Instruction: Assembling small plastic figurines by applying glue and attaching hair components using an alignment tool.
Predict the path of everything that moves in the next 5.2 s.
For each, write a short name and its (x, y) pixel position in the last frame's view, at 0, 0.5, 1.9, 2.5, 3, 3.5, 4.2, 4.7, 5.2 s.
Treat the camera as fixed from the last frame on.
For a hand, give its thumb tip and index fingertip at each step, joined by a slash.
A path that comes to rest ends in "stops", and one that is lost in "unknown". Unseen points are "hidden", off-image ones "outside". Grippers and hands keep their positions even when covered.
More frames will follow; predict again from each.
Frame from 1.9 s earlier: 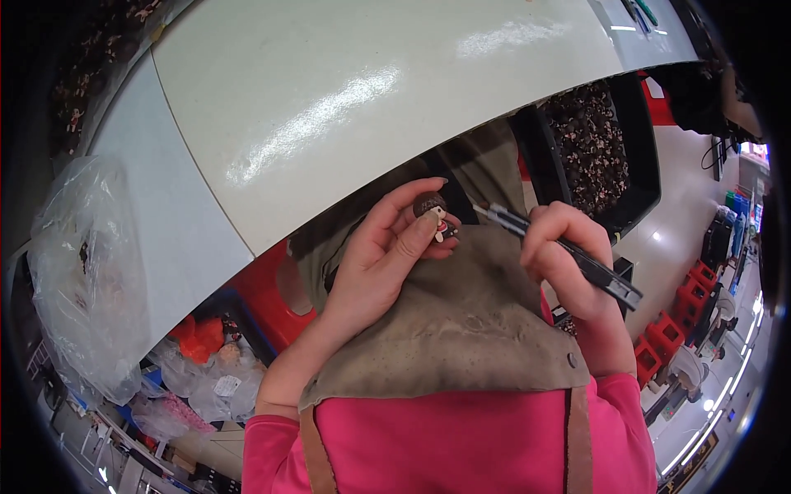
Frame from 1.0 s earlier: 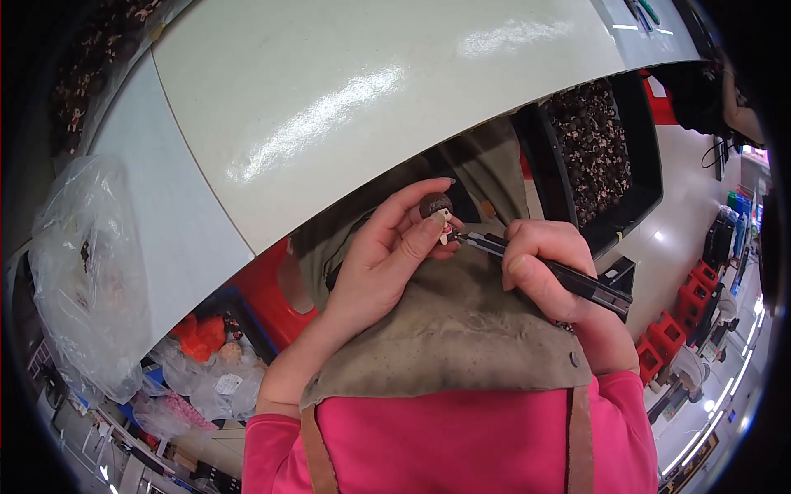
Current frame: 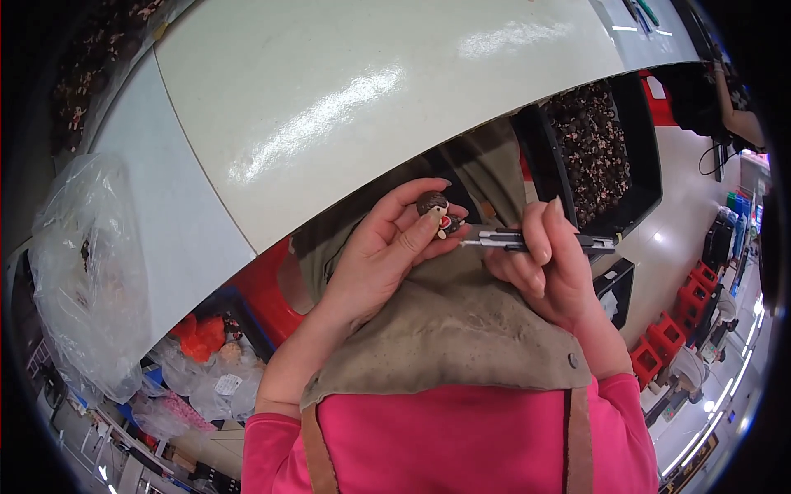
brown-haired plastic figurine: (438, 215) (441, 216) (310, 118) (302, 112) (295, 114) (288, 117) hidden hidden hidden
black utility knife: (544, 242) (557, 249) outside stops
white glue bottle with yellow nozzle: hidden hidden outside outside (603, 89) (520, 88) (510, 86) stops
left hand: (431, 214)/(442, 182) (434, 215)/(445, 180) (288, 115)/(297, 50) (263, 126)/(270, 72) unknown
right hand: (550, 195)/(537, 251) (551, 228)/(535, 255) unknown

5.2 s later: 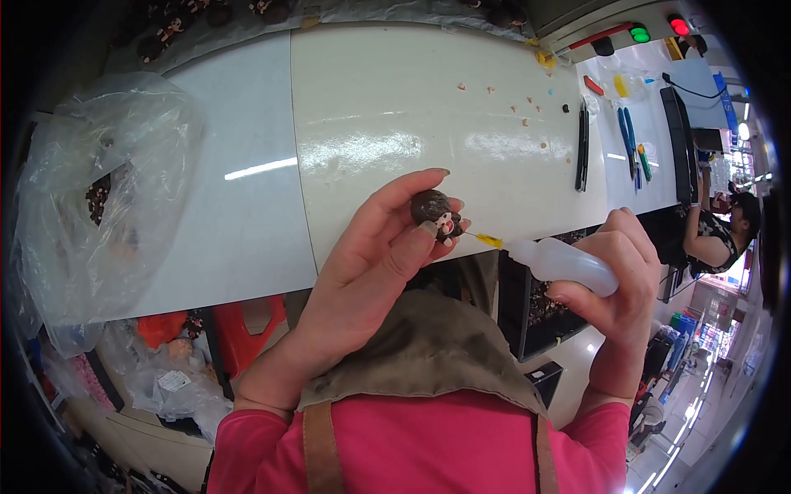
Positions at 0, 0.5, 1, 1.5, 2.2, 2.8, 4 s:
brown-haired plastic figurine: hidden (422, 206) (468, 180) stops
white glue bottle with yellow nozzle: (565, 266) (625, 188) (630, 157) stops
tiny peach figurine part: (539, 107) (539, 107) (539, 107) (539, 107) (552, 120) (543, 123) (564, 118)
right hand: (539, 300)/(587, 259) (623, 202)/(618, 180) (637, 165)/(650, 162) (577, 126)/(574, 117) (569, 123)/(572, 119) (571, 117)/(572, 117) (568, 128)/(575, 122)

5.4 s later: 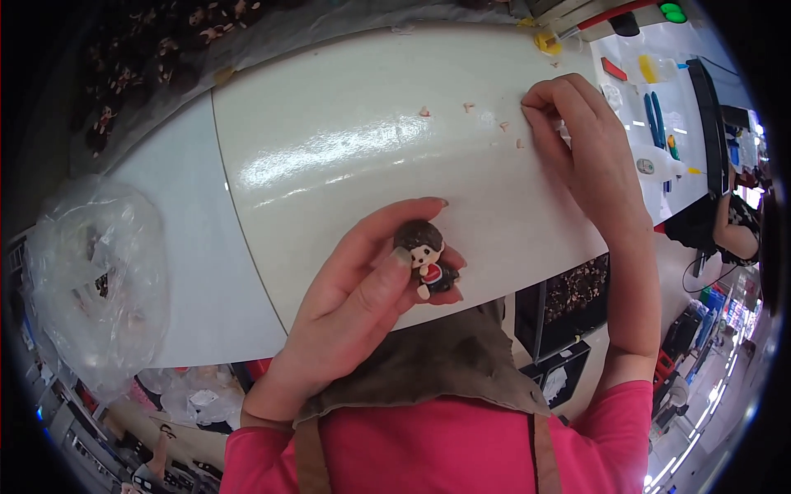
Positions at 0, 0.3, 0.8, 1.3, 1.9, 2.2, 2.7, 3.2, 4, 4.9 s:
brown-haired plastic figurine: (425, 258) (422, 265) (424, 266) (423, 265) (424, 267) (422, 267) (424, 269) (424, 268) (423, 266) (426, 282)
tiny peach figurine part: (522, 106) (539, 106) (559, 105) (556, 111) (556, 111) (556, 111) (555, 110) (549, 114) (557, 114) (510, 274)
left hand: (393, 247)/(422, 197) (391, 256)/(417, 201) (390, 265)/(423, 209) (393, 263)/(419, 206) (392, 259)/(420, 208) (392, 261)/(419, 207) (392, 261)/(418, 207) (392, 267)/(424, 212) (395, 258)/(416, 203) (396, 291)/(424, 214)
right hand: (543, 115)/(544, 101) (558, 116)/(560, 105) (577, 116)/(577, 107) (574, 144)/(574, 132) (583, 146)/(583, 131) (583, 137)/(581, 124) (572, 119)/(574, 110) (576, 133)/(567, 117) (576, 122)/(575, 111) (521, 286)/(528, 267)

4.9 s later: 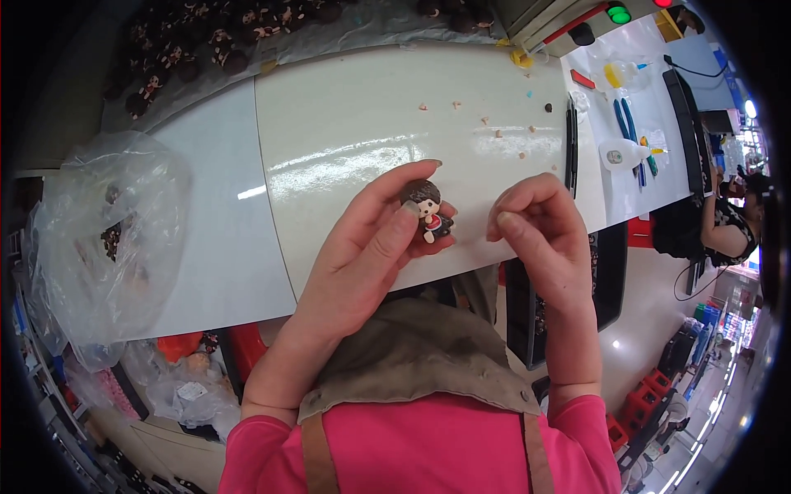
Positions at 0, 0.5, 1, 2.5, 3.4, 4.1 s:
brown-haired plastic figurine: (428, 210) (429, 211) (432, 215) (431, 211) (442, 223) (442, 226)
tiny peach figurine part: (497, 216) (485, 227) (473, 228) (465, 223) (465, 244) (467, 242)
left hand: (405, 207)/(426, 163) (406, 211)/(428, 166) (407, 214)/(432, 170) (399, 198)/(428, 166) (425, 226)/(448, 180) (433, 230)/(453, 189)
right hand: (506, 223)/(510, 207) (492, 234)/(496, 214) (486, 231)/(486, 215) (485, 226)/(481, 217) (480, 249)/(472, 238) (476, 243)/(471, 235)

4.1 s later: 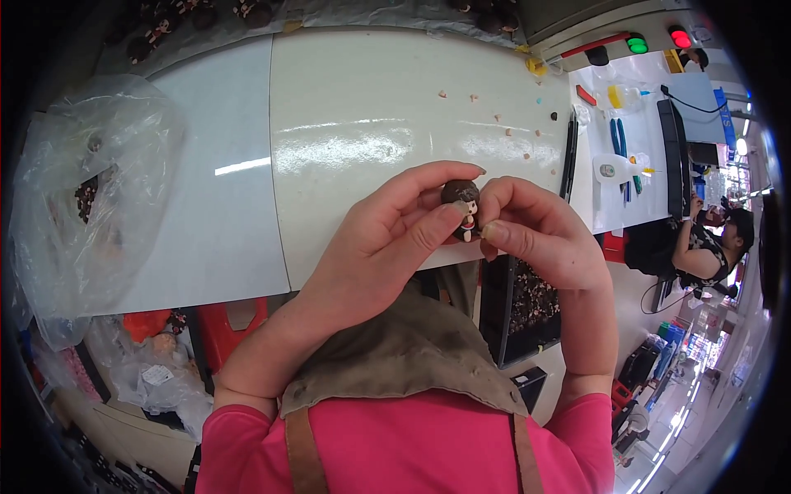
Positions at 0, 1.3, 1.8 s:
right hand: (492, 231)/(485, 223) (498, 238)/(498, 226) (501, 233)/(501, 220)

